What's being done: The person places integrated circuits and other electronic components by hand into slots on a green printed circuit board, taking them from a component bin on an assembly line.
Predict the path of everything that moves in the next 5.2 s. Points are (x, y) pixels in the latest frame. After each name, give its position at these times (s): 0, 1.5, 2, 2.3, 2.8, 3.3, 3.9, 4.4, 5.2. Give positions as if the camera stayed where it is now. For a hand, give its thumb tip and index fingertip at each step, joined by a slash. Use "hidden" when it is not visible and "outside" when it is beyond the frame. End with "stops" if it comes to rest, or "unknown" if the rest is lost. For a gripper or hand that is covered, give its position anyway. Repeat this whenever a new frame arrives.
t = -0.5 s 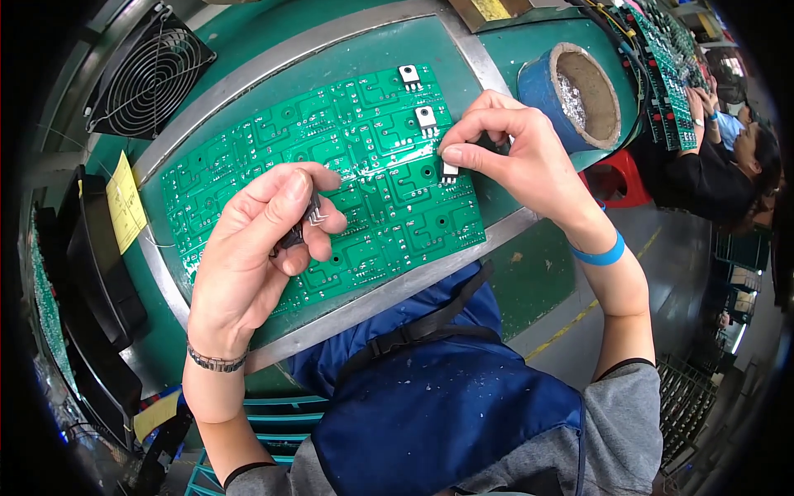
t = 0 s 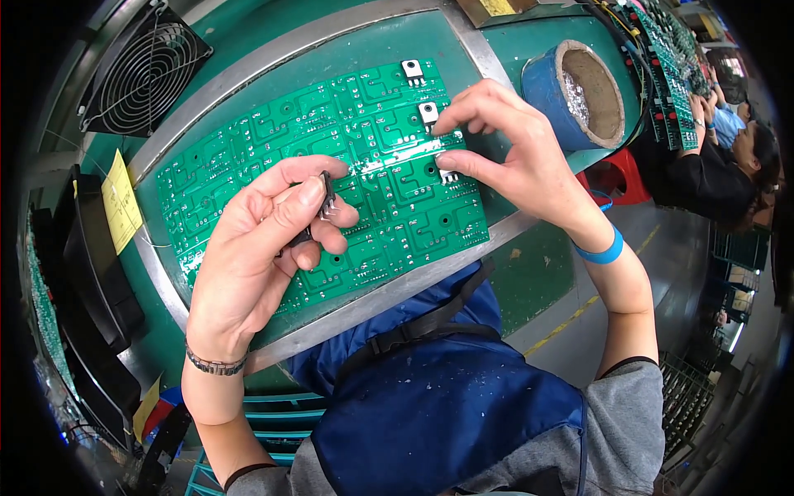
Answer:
bunch of black transistors: (314, 211) (296, 222) (314, 212) (311, 211) (313, 212) (311, 209) (325, 247) (268, 199) (280, 184)
three-legged power transistor: hidden hidden hidden hidden hidden hidden (357, 222) (373, 240) (355, 255)
left hand: (308, 179)/(340, 168) (275, 167)/(330, 170) (300, 173)/(337, 158) (292, 172)/(337, 161) (292, 170)/(335, 163) (299, 168)/(336, 159) (327, 193)/(362, 204) (254, 154)/(307, 126) (260, 152)/(292, 123)
right hand: (448, 162)/(450, 132) (468, 212)/(466, 198) (461, 210)/(460, 197) (461, 213)/(458, 197) (467, 212)/(480, 170) (465, 221)/(477, 178) (382, 241)/(392, 198) (390, 228)/(385, 202) (359, 240)/(363, 227)

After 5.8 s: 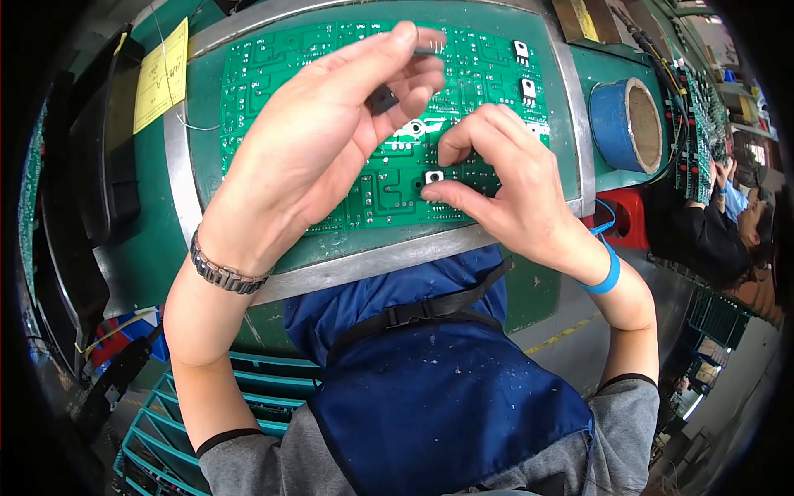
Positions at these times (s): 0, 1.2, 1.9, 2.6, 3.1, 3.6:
three-legged power transistor: (424, 52) (437, 132) stops
three-legged power transistor: hidden (374, 84) (376, 88) (414, 76) (440, 79) (438, 82)
left hand: (399, 28)/(436, 43) (384, 45)/(389, 30) (385, 44)/(399, 34) (375, 14)/(457, 50) outside/(368, 2) outside/(378, 7)
right hand: (441, 186)/(457, 150) (441, 122)/(444, 112) (439, 126)/(447, 104) (433, 80)/(428, 57) (436, 67)/(441, 57) (432, 72)/(438, 64)

